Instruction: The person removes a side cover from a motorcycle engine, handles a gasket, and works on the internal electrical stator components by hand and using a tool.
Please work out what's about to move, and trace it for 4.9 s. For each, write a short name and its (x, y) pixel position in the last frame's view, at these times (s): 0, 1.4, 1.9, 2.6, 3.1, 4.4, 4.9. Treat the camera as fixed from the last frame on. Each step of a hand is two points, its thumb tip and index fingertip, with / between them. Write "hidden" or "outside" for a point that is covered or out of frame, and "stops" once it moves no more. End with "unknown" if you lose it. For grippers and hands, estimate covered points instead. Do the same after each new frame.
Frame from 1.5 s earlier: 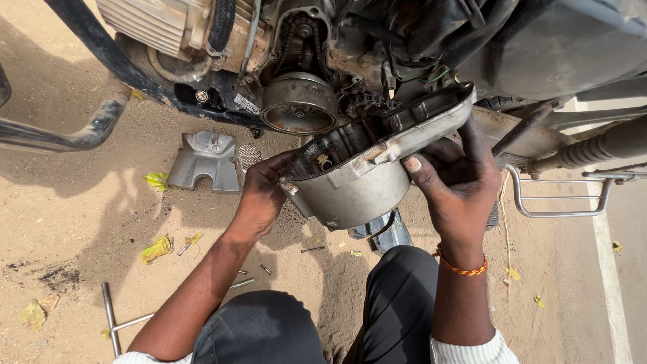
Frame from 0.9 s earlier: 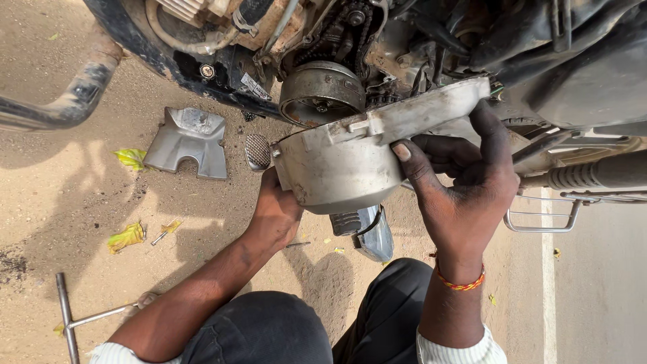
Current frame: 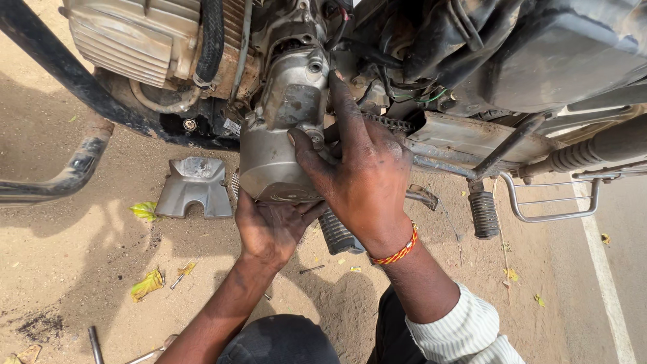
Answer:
silver engine side cover with copper stator coils: (285, 136) (306, 134) (282, 136) (290, 128) (290, 132) (326, 179) (335, 178)
thin dark grey gasket: hidden hidden hidden hidden hidden (321, 141) (333, 150)
left hand: (243, 183)/(291, 165) (264, 145)/(245, 149) (319, 125)/(272, 116) (306, 119)/(263, 108) (295, 118)/(265, 110) (391, 277)/(363, 233) (317, 200)/(271, 173)
right hand: (296, 137)/(338, 72) (333, 192)/(362, 163) (327, 196)/(340, 167) (365, 153)/(374, 132) (351, 163)/(370, 136) (354, 177)/(340, 166) (364, 187)/(333, 177)

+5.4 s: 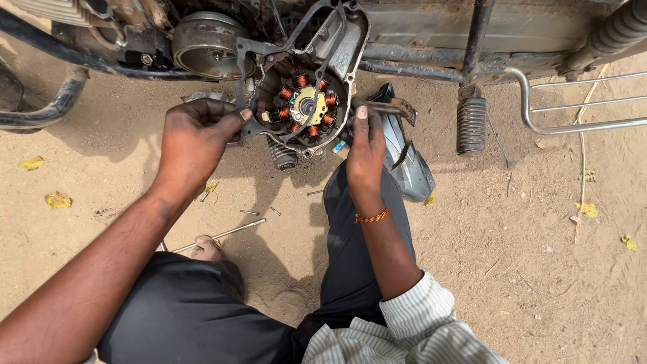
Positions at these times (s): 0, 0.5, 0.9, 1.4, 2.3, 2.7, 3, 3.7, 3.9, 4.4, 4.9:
silver engine side cover with copper stator coils: (306, 93) (292, 88) (292, 88) (292, 88) (292, 88) (292, 88) (292, 88) (292, 88) (292, 88) (292, 88) (307, 93)
thin dark grey gasket: (275, 61) (253, 82) (205, 92) (196, 108) (143, 77) (116, 9) outside outside outside outside outside
left hand: (245, 116)/(242, 116) (209, 130)/(202, 113) outside (104, 105)/(109, 112) (93, 69)/(82, 48) outside outside outside outside outside outside
right hand: (361, 114)/(355, 108) (353, 108)/(370, 77) (310, 144)/(414, 64) (282, 144)/(253, 121) unknown

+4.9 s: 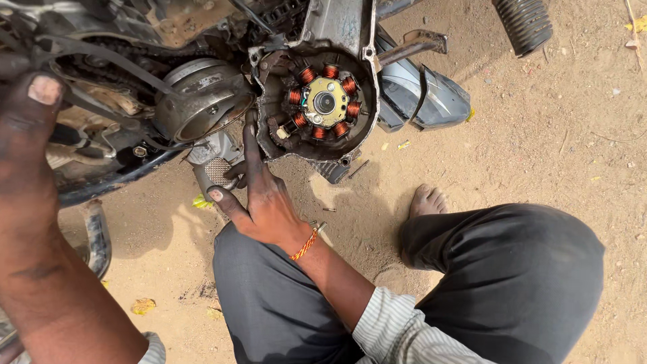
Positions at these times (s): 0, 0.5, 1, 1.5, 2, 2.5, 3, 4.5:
silver engine side cover with copper stator coils: (323, 95) (364, 84) (382, 74) stops
thin dark grey gasket: (121, 76) (134, 76) (128, 76) (163, 87) (194, 94) (193, 85) (198, 68) (182, 57)
left hand: (50, 111)/(57, 102) (65, 119)/(79, 110) (58, 113)/(73, 103) (72, 112)/(79, 93) (120, 112)/(92, 76) (116, 104)/(115, 87) (108, 99)/(116, 80) (84, 73)/(78, 58)
right hand: (218, 196)/(249, 133) (303, 163)/(317, 126) (294, 141)/(304, 105) (251, 106)/(263, 94) (272, 100)/(278, 79) (271, 106)/(277, 88) (277, 95)/(275, 68) (229, 95)/(242, 62)

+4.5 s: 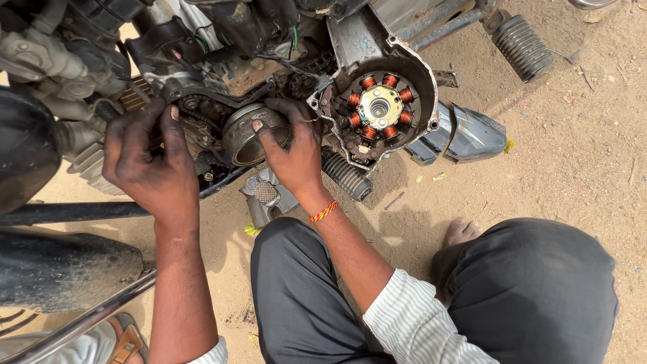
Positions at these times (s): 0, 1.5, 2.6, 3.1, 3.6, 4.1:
thin dark grey gasket: (227, 101) (224, 100) (225, 98) (218, 98) (210, 103) (210, 103)
left hand: (166, 116)/(163, 107) (161, 117)/(160, 110) (170, 116)/(166, 110) (166, 117)/(163, 111) (163, 125)/(161, 114) (183, 139)/(176, 123)
right hand: (261, 126)/(272, 101) (243, 135)/(263, 101) (254, 99)/(267, 82) (257, 96)/(267, 82) (245, 101)/(260, 87) (245, 102)/(258, 90)

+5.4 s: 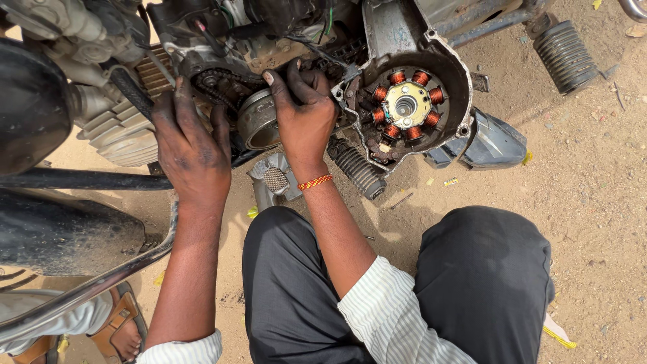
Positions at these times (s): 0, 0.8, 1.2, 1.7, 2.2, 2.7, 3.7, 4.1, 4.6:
thin dark grey gasket: (231, 73) (250, 64) (242, 66) (280, 57) (228, 72) (153, 93) (136, 98) (166, 126) (249, 162)
left hand: (220, 107)/(180, 85) (215, 107)/(181, 85) (220, 106)/(182, 85) (218, 114)/(181, 83) (226, 116)/(213, 115) (217, 114)/(211, 116) (211, 115)/(204, 119) (214, 122)/(203, 119) (212, 142)/(206, 136)
right hand: (269, 77)/(284, 64) (267, 80)/(288, 61) (244, 81)/(284, 58) (243, 77)/(285, 59) (241, 82)/(278, 62) (243, 86)/(273, 72) (250, 94)/(272, 69) (258, 102)/(278, 74) (288, 172)/(292, 153)

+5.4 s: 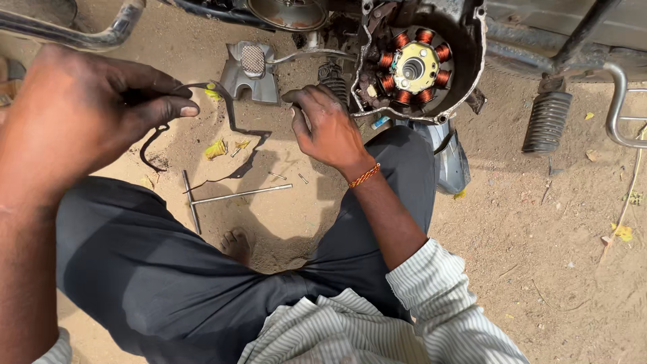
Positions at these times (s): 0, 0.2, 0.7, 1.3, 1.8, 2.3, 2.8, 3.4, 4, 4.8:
thin dark grey gasket: (217, 126) (164, 84) (165, 52) (158, 44) stops
small white sealant tube: hidden hidden hidden hidden hidden hidden hidden (242, 53) (275, 82) (273, 68)
left hand: (186, 109)/(171, 92) (206, 104)/(200, 94) (214, 56)/(218, 58) (198, 95)/(205, 107) (234, 20)/(235, 21) outside/(259, 5) (242, 1)/outside (238, 66)/(232, 62) (272, 96)/(259, 70) (271, 84)/(256, 65)
right hand: (297, 117)/(289, 99) (301, 111)/(290, 93) (291, 103)/(283, 90) (299, 103)/(292, 94) (297, 120)/(290, 110) (299, 115)/(292, 104) (298, 117)/(295, 107) (298, 106)/(295, 93) (276, 78)/(279, 78) (284, 89)/(286, 81)

